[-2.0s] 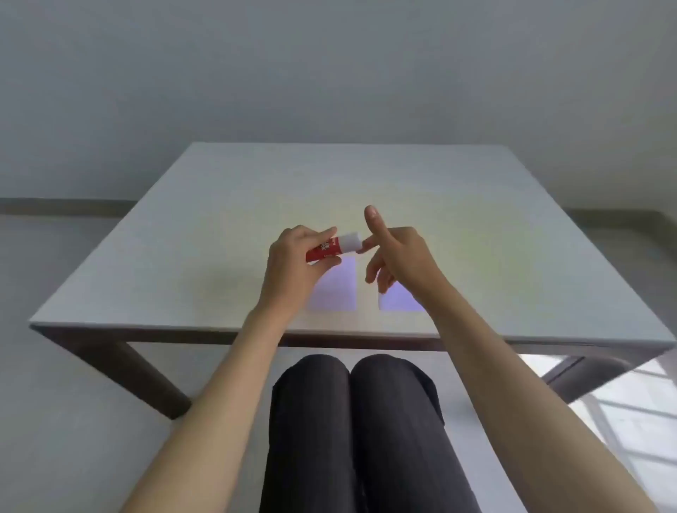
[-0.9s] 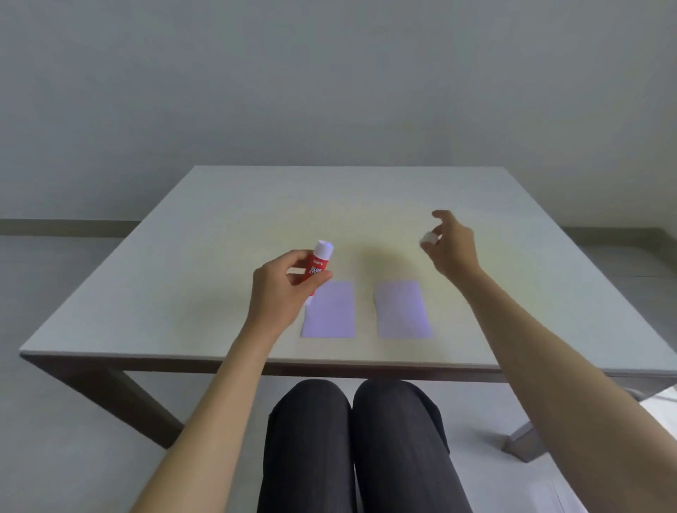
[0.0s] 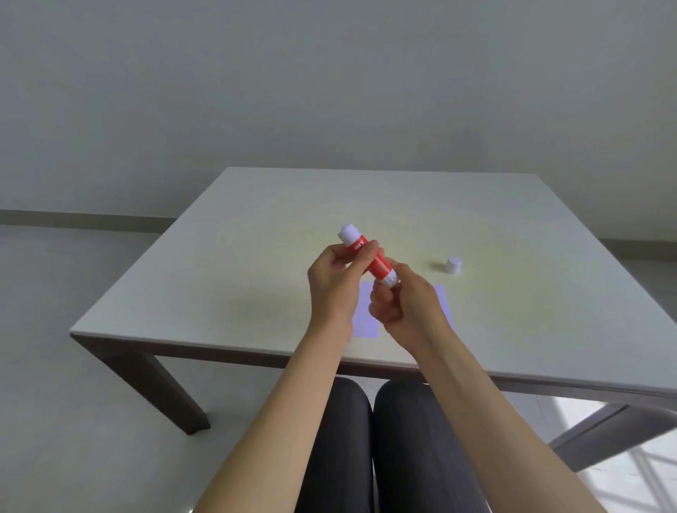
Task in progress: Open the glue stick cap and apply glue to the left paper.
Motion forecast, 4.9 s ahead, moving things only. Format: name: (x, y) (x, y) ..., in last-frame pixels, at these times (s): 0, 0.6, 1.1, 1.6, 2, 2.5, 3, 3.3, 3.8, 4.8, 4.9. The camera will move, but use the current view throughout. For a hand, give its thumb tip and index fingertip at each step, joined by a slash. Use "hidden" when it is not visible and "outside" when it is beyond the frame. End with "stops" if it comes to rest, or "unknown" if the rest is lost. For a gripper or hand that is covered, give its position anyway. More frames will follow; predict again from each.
red and white glue stick: (370, 257) (381, 256) (372, 266) (407, 262) (370, 283) (380, 290) (390, 300) (403, 316) (384, 289) (333, 239) (321, 231)
left hand: (375, 244)/(368, 252) (377, 247)/(384, 241) (371, 260)/(381, 254) (327, 284)/(330, 254) (337, 325)/(338, 278) (336, 326)/(338, 277) (337, 326)/(336, 277) (336, 326)/(336, 278) (335, 326)/(336, 278) (336, 237)/(336, 236) (324, 226)/(324, 231)
right hand: (385, 268)/(372, 269) (397, 265)/(397, 299) (382, 283)/(384, 306) (411, 259)/(405, 266) (366, 285)/(361, 266) (376, 289)/(368, 276) (387, 301)/(378, 287) (398, 320)/(389, 304) (382, 291)/(375, 277) (363, 312)/(354, 302) (364, 315)/(354, 306)

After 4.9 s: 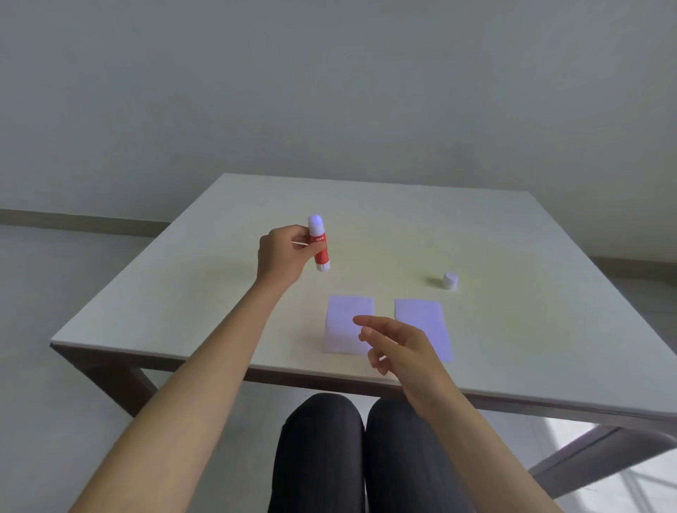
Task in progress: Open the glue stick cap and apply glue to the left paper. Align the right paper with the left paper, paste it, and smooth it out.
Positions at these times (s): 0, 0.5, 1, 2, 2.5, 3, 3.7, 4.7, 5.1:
red and white glue stick: (319, 243) (312, 255) stops
pale purple paper with printed side: (347, 324) (347, 324) (375, 302) (424, 322) (423, 323) (423, 327) (376, 320) stops
left hand: (322, 238)/(322, 243) (316, 248)/(315, 259) (307, 280)/(308, 277) (398, 327)/(382, 308) (397, 327)/(382, 308) (400, 329)/(388, 307) (361, 332)/(363, 298) (365, 340)/(359, 293) (363, 341)/(360, 292)
right hand: (362, 332)/(352, 322) (332, 360)/(335, 327) (397, 322)/(392, 326) (452, 338)/(453, 345) (450, 343)/(453, 349) (448, 345)/(453, 327) (386, 337)/(388, 305) (376, 320)/(380, 285) (386, 326)/(389, 287)

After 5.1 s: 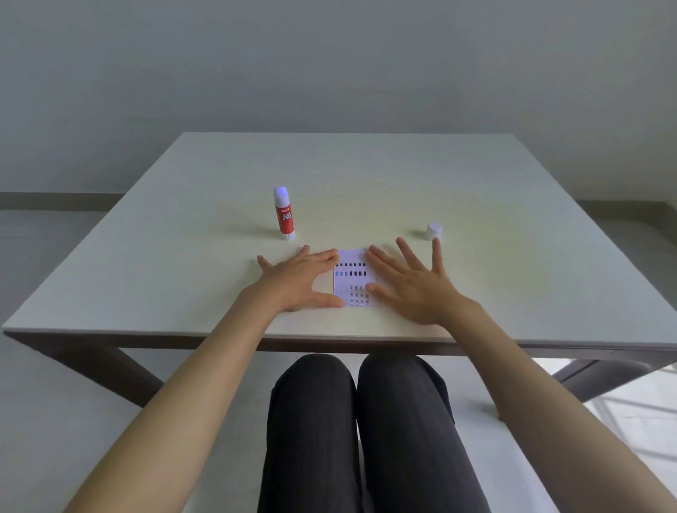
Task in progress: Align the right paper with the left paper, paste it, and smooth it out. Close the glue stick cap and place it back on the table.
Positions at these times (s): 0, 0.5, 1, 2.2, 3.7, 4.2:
red and white glue stick: (285, 214) (285, 214) (285, 214) (335, 202) (311, 226) (324, 241)
small white glue cap: (434, 231) (434, 231) (434, 231) (434, 231) hidden (361, 221)
left hand: (346, 301)/(339, 251) (346, 301)/(340, 251) (315, 260)/(316, 236) (350, 201)/(349, 194) (332, 231)/(308, 225) (345, 244)/(319, 234)
right hand: (368, 283)/(370, 243) (341, 325)/(338, 273) (369, 281)/(368, 240) (343, 236)/(359, 228) (438, 247)/(432, 223) (363, 225)/(360, 207)

